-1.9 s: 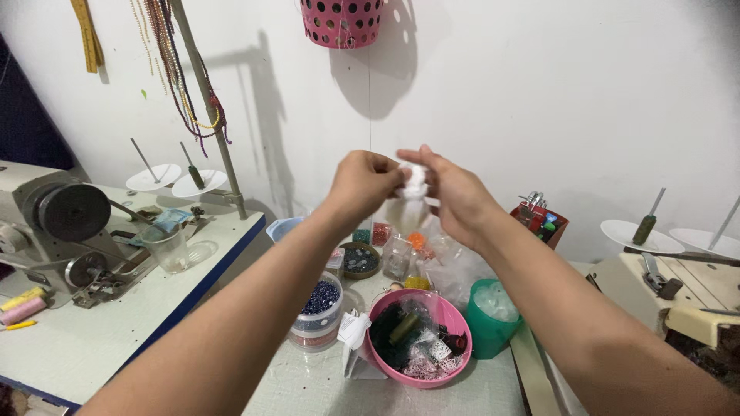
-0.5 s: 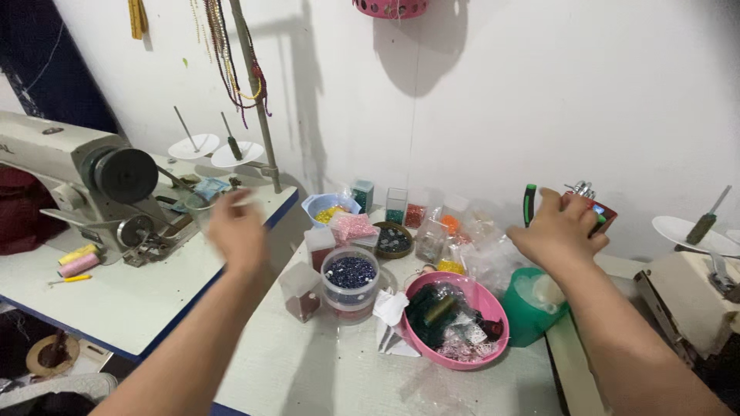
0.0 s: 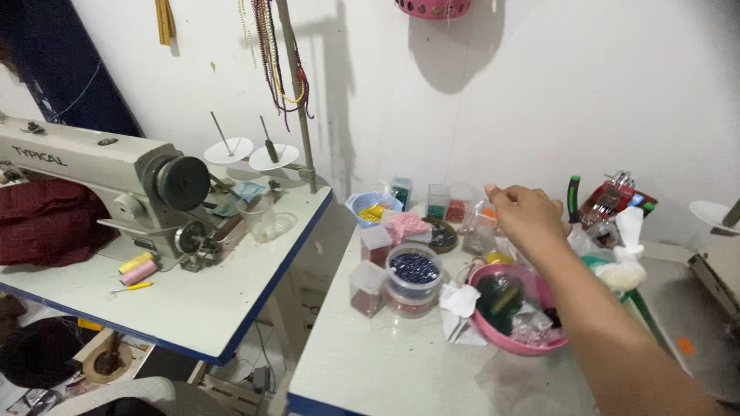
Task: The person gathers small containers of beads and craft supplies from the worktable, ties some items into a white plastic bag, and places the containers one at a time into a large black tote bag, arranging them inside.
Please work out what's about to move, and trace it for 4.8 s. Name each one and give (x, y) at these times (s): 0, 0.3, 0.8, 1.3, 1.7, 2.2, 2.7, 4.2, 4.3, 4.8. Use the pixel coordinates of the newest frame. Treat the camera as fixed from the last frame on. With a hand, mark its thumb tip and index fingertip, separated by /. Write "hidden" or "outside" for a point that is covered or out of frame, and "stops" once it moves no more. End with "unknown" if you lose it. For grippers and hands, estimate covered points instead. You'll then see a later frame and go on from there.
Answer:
black tote bag with yellow print: hidden hidden (23, 379) (52, 290) (123, 270) (176, 244) (130, 210) (143, 258) (126, 255) (128, 253)
left hand: (89, 366)/(53, 373) (41, 388)/(33, 384) outside/(0, 322) outside (76, 87)/(100, 72) (61, 89)/(61, 81) outside outside outside (9, 140)/(36, 91)
right hand: (491, 190)/(501, 203) (474, 201)/(477, 216) (290, 252)/(300, 257) outside/(33, 177) (110, 126)/(163, 169) (261, 131)/(270, 131) (305, 102)/(304, 111) (88, 208)/(133, 197) (88, 167)/(108, 134) (90, 165)/(67, 178)

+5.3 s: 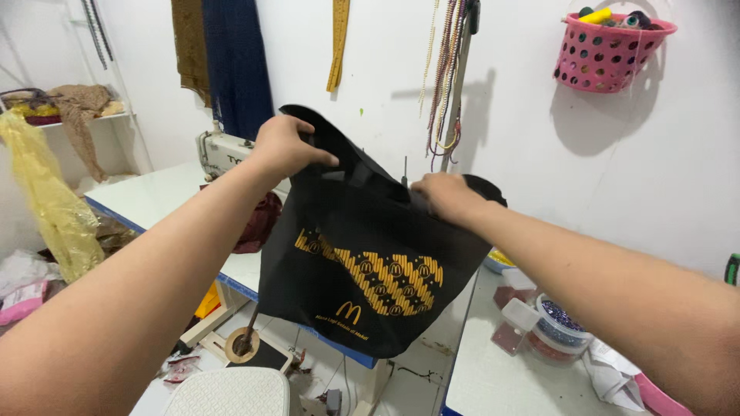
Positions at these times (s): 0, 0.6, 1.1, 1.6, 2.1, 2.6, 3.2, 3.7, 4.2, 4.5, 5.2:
black tote bag with yellow print: (364, 248) (367, 259) (359, 282) (360, 288) (369, 270) (376, 246) (384, 255) (365, 271) (371, 250) (367, 241) (380, 246)
left hand: (329, 167)/(306, 135) (354, 211)/(305, 179) (348, 320)/(316, 290) (330, 270)/(334, 258) (271, 299)/(252, 295) (296, 180)/(305, 176) (390, 352)/(407, 277) (282, 206)/(313, 163) (306, 159)/(316, 143) (313, 151)/(339, 156) (310, 181)/(315, 137)
right hand: (423, 195)/(408, 188) (451, 225)/(414, 214) (440, 259)/(415, 226) (439, 217)/(425, 208) (433, 143)/(433, 156) (467, 144)/(458, 146) (482, 128)/(464, 131) (465, 129)/(462, 133) (480, 132)/(475, 126) (456, 164)/(447, 122) (447, 127)/(441, 139)

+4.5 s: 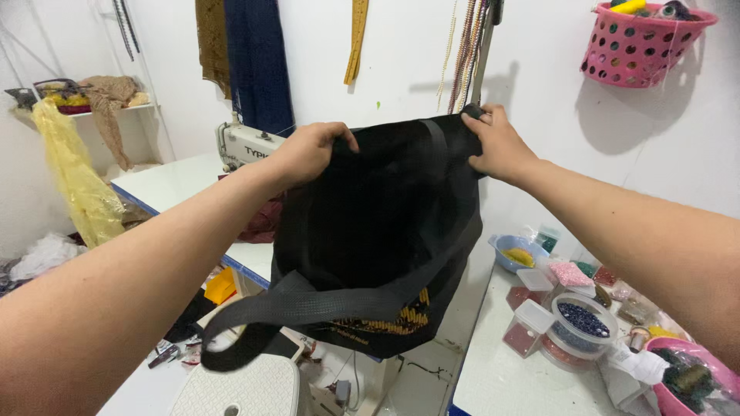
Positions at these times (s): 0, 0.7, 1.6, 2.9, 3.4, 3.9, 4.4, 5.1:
black tote bag with yellow print: (379, 237) (392, 242) (411, 259) (407, 257) (396, 247) (382, 248) (389, 262) (403, 260)
clear box of red beads: (526, 328) (526, 328) hidden (485, 218) hidden hidden hidden hidden
left hand: (326, 145)/(353, 150) (323, 174)/(329, 130) (337, 181)/(359, 148) (348, 178)/(357, 147) (315, 175)/(324, 146) (320, 174)/(323, 142) (321, 160)/(324, 134) (354, 156)/(369, 144)
right hand: (473, 160)/(465, 117) (465, 122)/(458, 134) (488, 164)/(490, 170) (506, 190)/(502, 171) (412, 289)/(423, 266) (366, 264)/(371, 247) (430, 243)/(408, 241) (520, 288)/(517, 261)

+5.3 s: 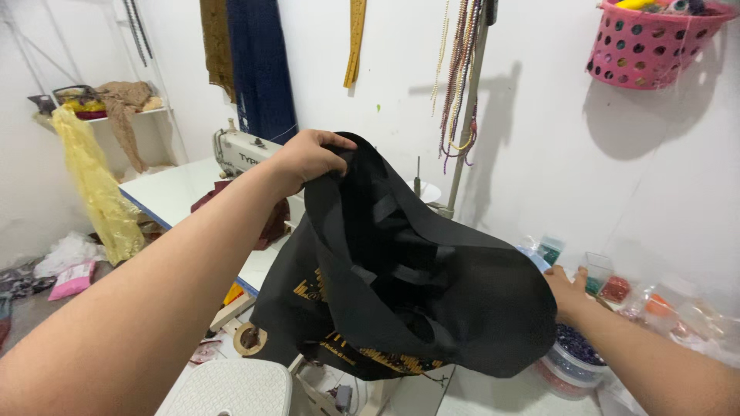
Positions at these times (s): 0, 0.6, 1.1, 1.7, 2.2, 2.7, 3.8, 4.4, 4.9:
black tote bag with yellow print: (399, 275) (391, 272) (376, 267) (395, 273) (397, 274) (394, 276) (388, 278) (388, 278) (395, 282)
packet of light pink beads: (569, 296) (569, 296) (569, 296) (569, 296) (568, 287) (542, 241) hidden hidden hidden
left hand: (342, 174)/(355, 151) (332, 169)/(344, 141) (320, 167)/(331, 139) (329, 155)/(343, 138) (333, 162)/(348, 141) (328, 164)/(345, 145) (301, 171)/(324, 143) (324, 168)/(340, 139) (318, 169)/(335, 140)
right hand: (523, 320)/(522, 280) (446, 154)/(456, 147) (340, 278)/(346, 269) (434, 198)/(416, 206) (556, 299)/(568, 279) (535, 235)/(540, 237) (407, 197)/(395, 210) (546, 304)/(556, 272) (537, 305)/(545, 274)

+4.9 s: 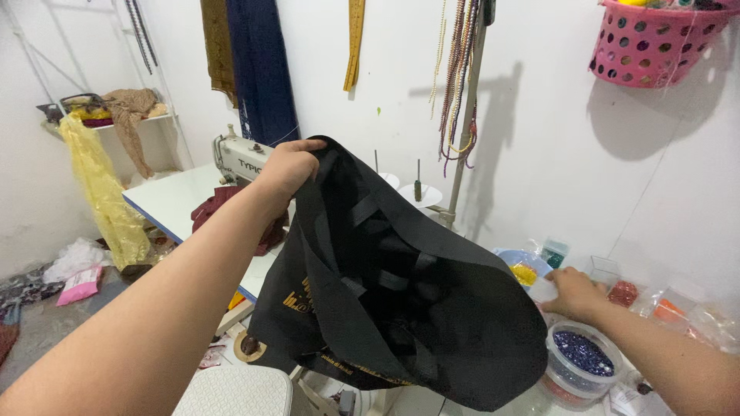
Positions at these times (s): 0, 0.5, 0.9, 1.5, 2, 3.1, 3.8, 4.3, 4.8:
black tote bag with yellow print: (391, 289) (385, 285) (375, 288) (376, 285) (377, 288) (392, 298) (390, 293) (381, 294) (386, 287)
clear box of pink beads: (543, 291) (448, 195) (393, 278) hidden hidden hidden hidden hidden hidden
clear box of gold beads: (576, 309) (576, 309) (576, 309) (576, 309) (576, 309) (558, 309) (423, 240) (366, 286) (359, 296)
left hand: (309, 176)/(327, 145) (306, 177)/(325, 144) (299, 187)/(320, 155) (298, 187)/(318, 152) (295, 191)/(317, 153) (333, 184)/(345, 154) (316, 185)/(329, 152) (299, 185)/(313, 152) (296, 189)/(311, 154)
right hand: (541, 308)/(549, 275) (466, 167)/(457, 157) (391, 279)/(392, 248) (369, 283)/(372, 263) (364, 282)/(364, 266) (552, 298)/(551, 284) (436, 213)/(424, 206) (364, 299)/(363, 269) (365, 301)/(368, 282)

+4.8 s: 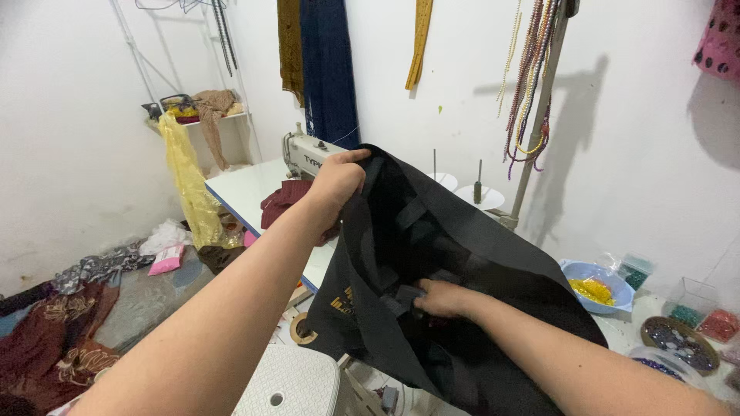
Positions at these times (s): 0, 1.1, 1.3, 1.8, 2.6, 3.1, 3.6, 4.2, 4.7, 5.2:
black tote bag with yellow print: (439, 291) (446, 308) (442, 307) (446, 303) (445, 285) (458, 294) (455, 300) (453, 316) (453, 321) (453, 325)
clear box of teal beads: (632, 273) (632, 273) (632, 273) (632, 273) (628, 266) (618, 168) (484, 192) (489, 202) (487, 211) (484, 212)
left hand: (357, 185)/(373, 152) (396, 183)/(403, 155) (401, 179)/(405, 153) (402, 175)/(407, 153) (399, 171)/(406, 151) (429, 159)/(428, 156) (477, 184)/(446, 180) (479, 233)/(453, 196) (479, 249)/(457, 201) (483, 245)/(463, 205)
right hand: (413, 303)/(417, 284) (727, 261)/(716, 268) outside (683, 308)/(697, 288) (628, 283)/(630, 258) (624, 161)/(632, 154) (501, 165)/(484, 168) (515, 166)/(470, 191) (504, 180)/(466, 196) (480, 192)/(466, 198)

